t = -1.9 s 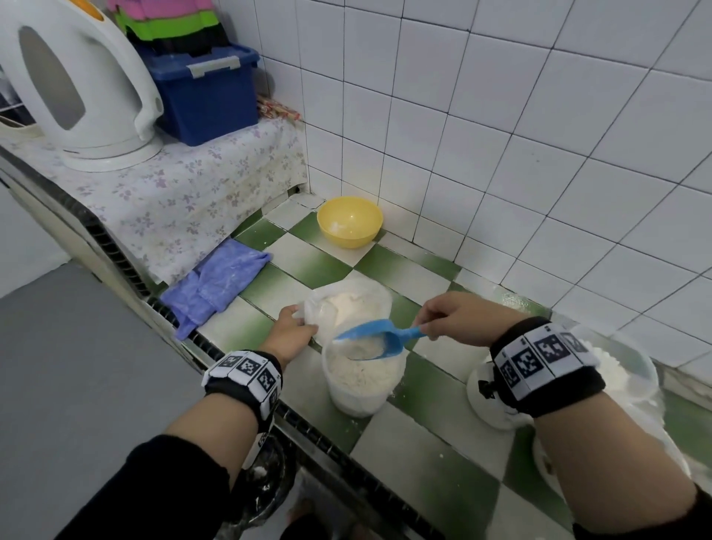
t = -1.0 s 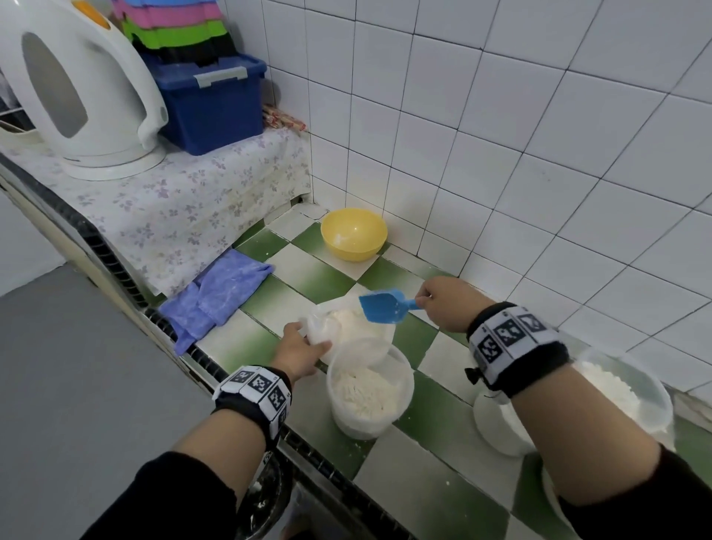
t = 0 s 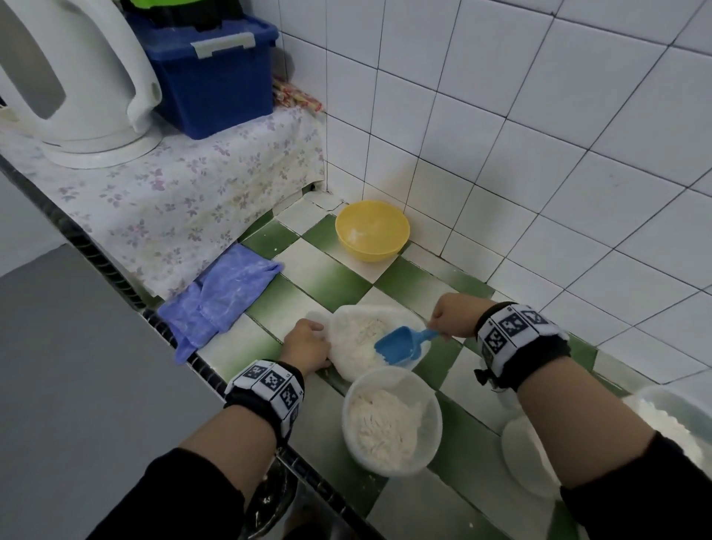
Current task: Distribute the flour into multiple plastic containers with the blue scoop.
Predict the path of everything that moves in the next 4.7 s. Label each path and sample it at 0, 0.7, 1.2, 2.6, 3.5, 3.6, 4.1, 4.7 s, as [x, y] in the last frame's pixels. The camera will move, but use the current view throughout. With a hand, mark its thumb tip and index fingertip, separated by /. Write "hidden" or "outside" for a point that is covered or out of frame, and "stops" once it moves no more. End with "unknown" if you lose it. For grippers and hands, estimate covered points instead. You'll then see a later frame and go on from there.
blue plastic scoop: [404, 344] [392, 346] [387, 350] [422, 378] [426, 346] [426, 339] [399, 347] [391, 347]
left hand: [327, 348]/[322, 334] [341, 344]/[345, 314] [338, 356]/[356, 340] [332, 364]/[340, 353] [332, 352]/[328, 360] [327, 339]/[317, 349] [339, 319]/[339, 307] [345, 336]/[356, 316]
right hand: [431, 327]/[442, 342] [417, 346]/[421, 362] [411, 348]/[410, 363] [476, 372]/[469, 383] [484, 349]/[476, 360] [477, 340]/[473, 356] [433, 347]/[439, 360] [417, 349]/[422, 364]

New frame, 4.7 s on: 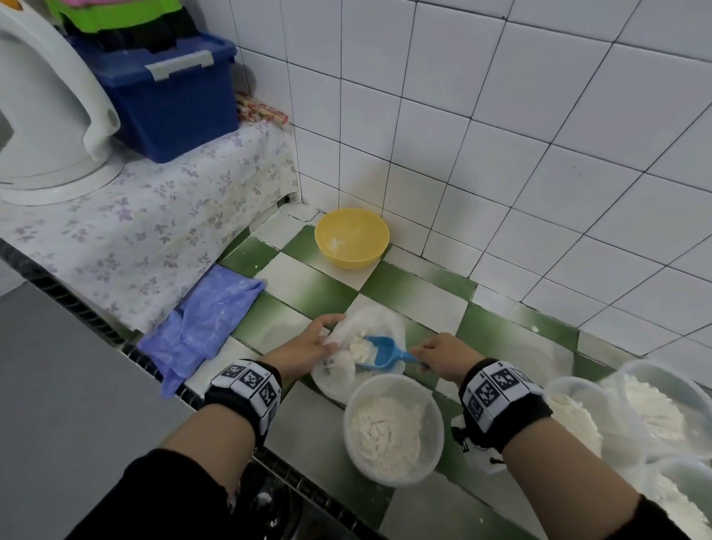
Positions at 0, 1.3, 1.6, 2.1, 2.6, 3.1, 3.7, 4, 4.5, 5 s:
blue plastic scoop: [384, 353] [431, 380] [426, 430] [424, 345] [390, 355] [399, 313] [421, 331] [418, 340] [410, 346] [392, 344]
clear plastic bag of flour: [354, 352] [350, 344] [355, 346] [353, 345] [352, 350] [371, 345] [376, 338] [374, 343] [370, 345] [367, 347]
left hand: [337, 347]/[346, 326] [333, 366]/[308, 351] [335, 374]/[309, 360] [333, 359]/[304, 351] [340, 329]/[321, 317] [359, 343]/[341, 344] [352, 326]/[341, 332] [355, 321]/[367, 316] [341, 328]/[352, 322] [348, 342]/[365, 327]
right hand: [410, 351]/[417, 366] [481, 369]/[476, 384] [472, 413]/[454, 412] [481, 351]/[468, 353] [420, 339]/[438, 358] [433, 309]/[429, 320] [452, 327]/[453, 344] [451, 335]/[459, 353] [441, 345]/[444, 365] [421, 349]/[424, 364]

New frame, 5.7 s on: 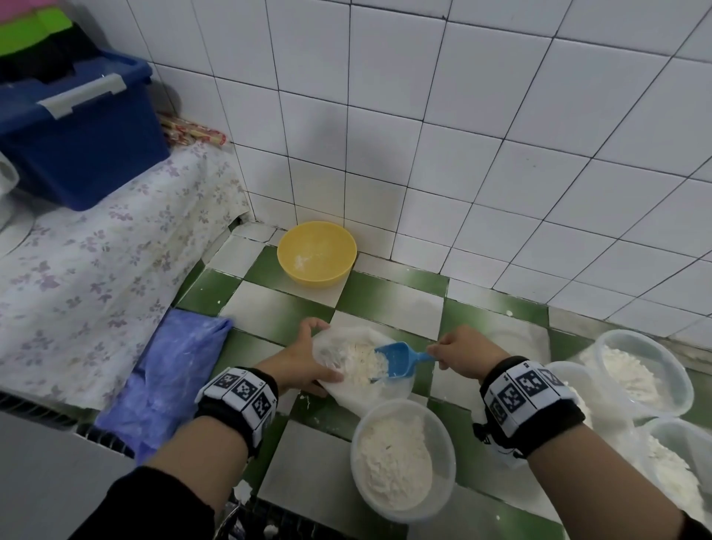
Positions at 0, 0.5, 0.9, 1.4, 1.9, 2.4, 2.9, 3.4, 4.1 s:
blue plastic scoop: [399, 360] [394, 341] [385, 360] [380, 363] [388, 376] [384, 365] [376, 371] [392, 381] [415, 369]
clear plastic bag of flour: [359, 366] [360, 360] [350, 357] [352, 363] [358, 364] [352, 363] [350, 364] [351, 371] [346, 377]
left hand: [341, 383]/[331, 335] [347, 378]/[320, 338] [327, 354]/[323, 332] [340, 378]/[325, 341] [329, 381]/[316, 333] [333, 382]/[306, 342] [328, 379]/[306, 340] [319, 377]/[291, 351] [331, 383]/[298, 351]
right hand: [429, 348]/[437, 369] [420, 329]/[431, 344] [417, 351]/[425, 368] [403, 354]/[416, 372] [418, 366]/[430, 377] [408, 350]/[418, 367] [406, 361]/[419, 376] [422, 372]/[433, 385] [465, 367]/[460, 381]

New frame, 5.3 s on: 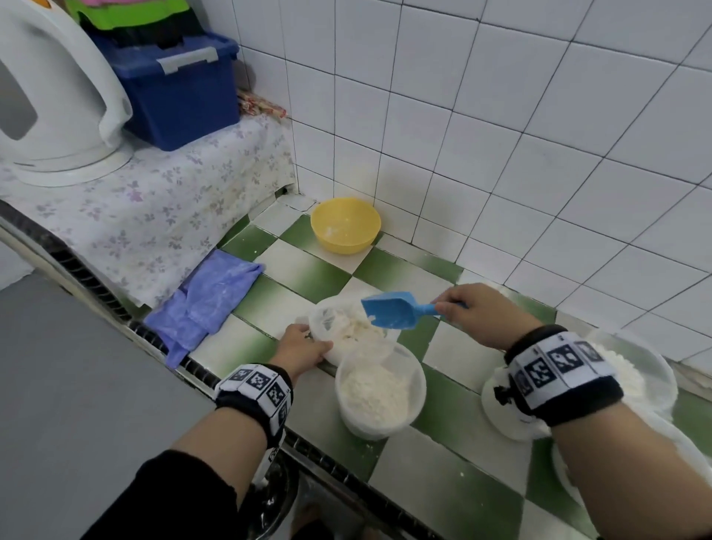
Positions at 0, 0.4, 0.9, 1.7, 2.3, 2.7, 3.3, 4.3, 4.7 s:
blue plastic scoop: [397, 310] [381, 312] [372, 326] [375, 312] [371, 320] [366, 321] [372, 316] [370, 321] [370, 309]
clear plastic bag of flour: [350, 328] [349, 320] [350, 319] [350, 321] [342, 316] [346, 317] [341, 327] [337, 329] [340, 324]
left hand: [332, 349]/[314, 336] [318, 332]/[309, 319] [324, 318]/[316, 313] [325, 333]/[310, 314] [322, 328]/[308, 301] [327, 328]/[315, 301] [306, 332]/[298, 305] [307, 331]/[289, 307] [305, 322]/[294, 300]
right hand: [439, 307]/[434, 317] [406, 305]/[412, 317] [406, 325]/[413, 330] [410, 314]/[416, 321] [401, 313]/[407, 316] [394, 319]/[405, 323] [398, 310]/[404, 322] [398, 313]/[406, 318] [390, 298]/[398, 310]

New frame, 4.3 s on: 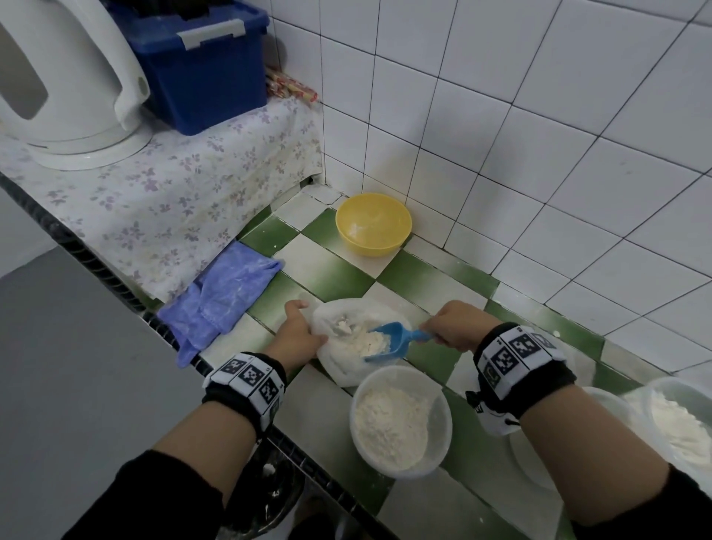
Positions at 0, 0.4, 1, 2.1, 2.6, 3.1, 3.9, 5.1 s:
blue plastic scoop: [393, 341] [393, 326] [387, 344] [423, 419] [429, 379] [403, 331] [386, 326] [394, 323]
left hand: [323, 340]/[306, 311] [322, 330]/[312, 305] [341, 332]/[330, 316] [335, 360]/[335, 338] [337, 370]/[331, 339] [326, 355]/[319, 325] [324, 330]/[335, 310] [336, 354]/[317, 315]
right hand: [424, 334]/[434, 343] [417, 316]/[425, 330] [411, 343]/[423, 356] [479, 414]/[468, 415] [499, 392]/[494, 408] [440, 320]/[442, 333] [420, 320]/[432, 336] [422, 309]/[439, 325]

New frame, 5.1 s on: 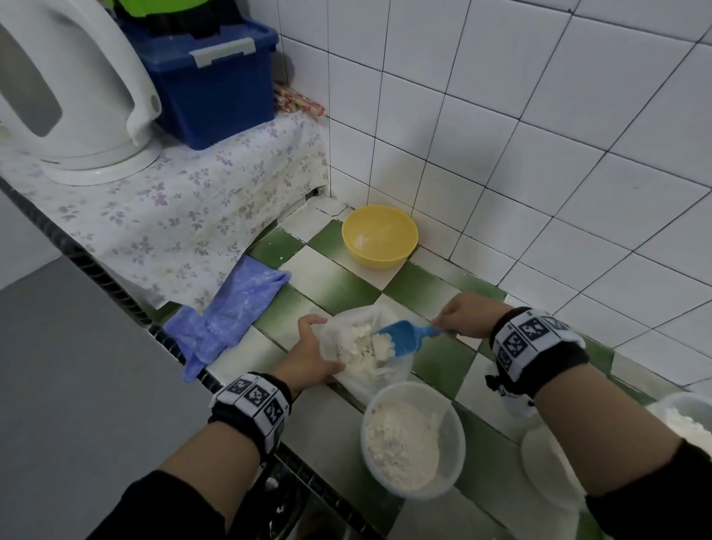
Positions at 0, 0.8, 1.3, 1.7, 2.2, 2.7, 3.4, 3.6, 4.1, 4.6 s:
blue plastic scoop: [403, 337] [388, 349] [387, 337] [392, 352] [392, 350] [387, 361] [393, 343] [374, 338] [373, 340] [383, 355]
clear plastic bag of flour: [364, 351] [355, 356] [353, 353] [353, 356] [351, 358] [354, 358] [338, 359] [335, 361] [331, 354] [347, 350]
left hand: [343, 368]/[325, 328] [337, 354]/[311, 322] [325, 355]/[306, 328] [333, 372]/[331, 351] [332, 379]/[327, 350] [335, 385]/[333, 344] [311, 385]/[312, 343] [313, 370]/[304, 340] [302, 370]/[278, 341] [316, 346]/[302, 327]
right hand: [431, 323]/[448, 339] [422, 345]/[422, 362] [413, 327]/[422, 337] [425, 348]/[431, 360] [425, 337]/[437, 354] [417, 358]/[432, 373] [432, 340]/[430, 357] [412, 328]/[411, 347] [402, 329]/[411, 344] [413, 342]/[420, 360]

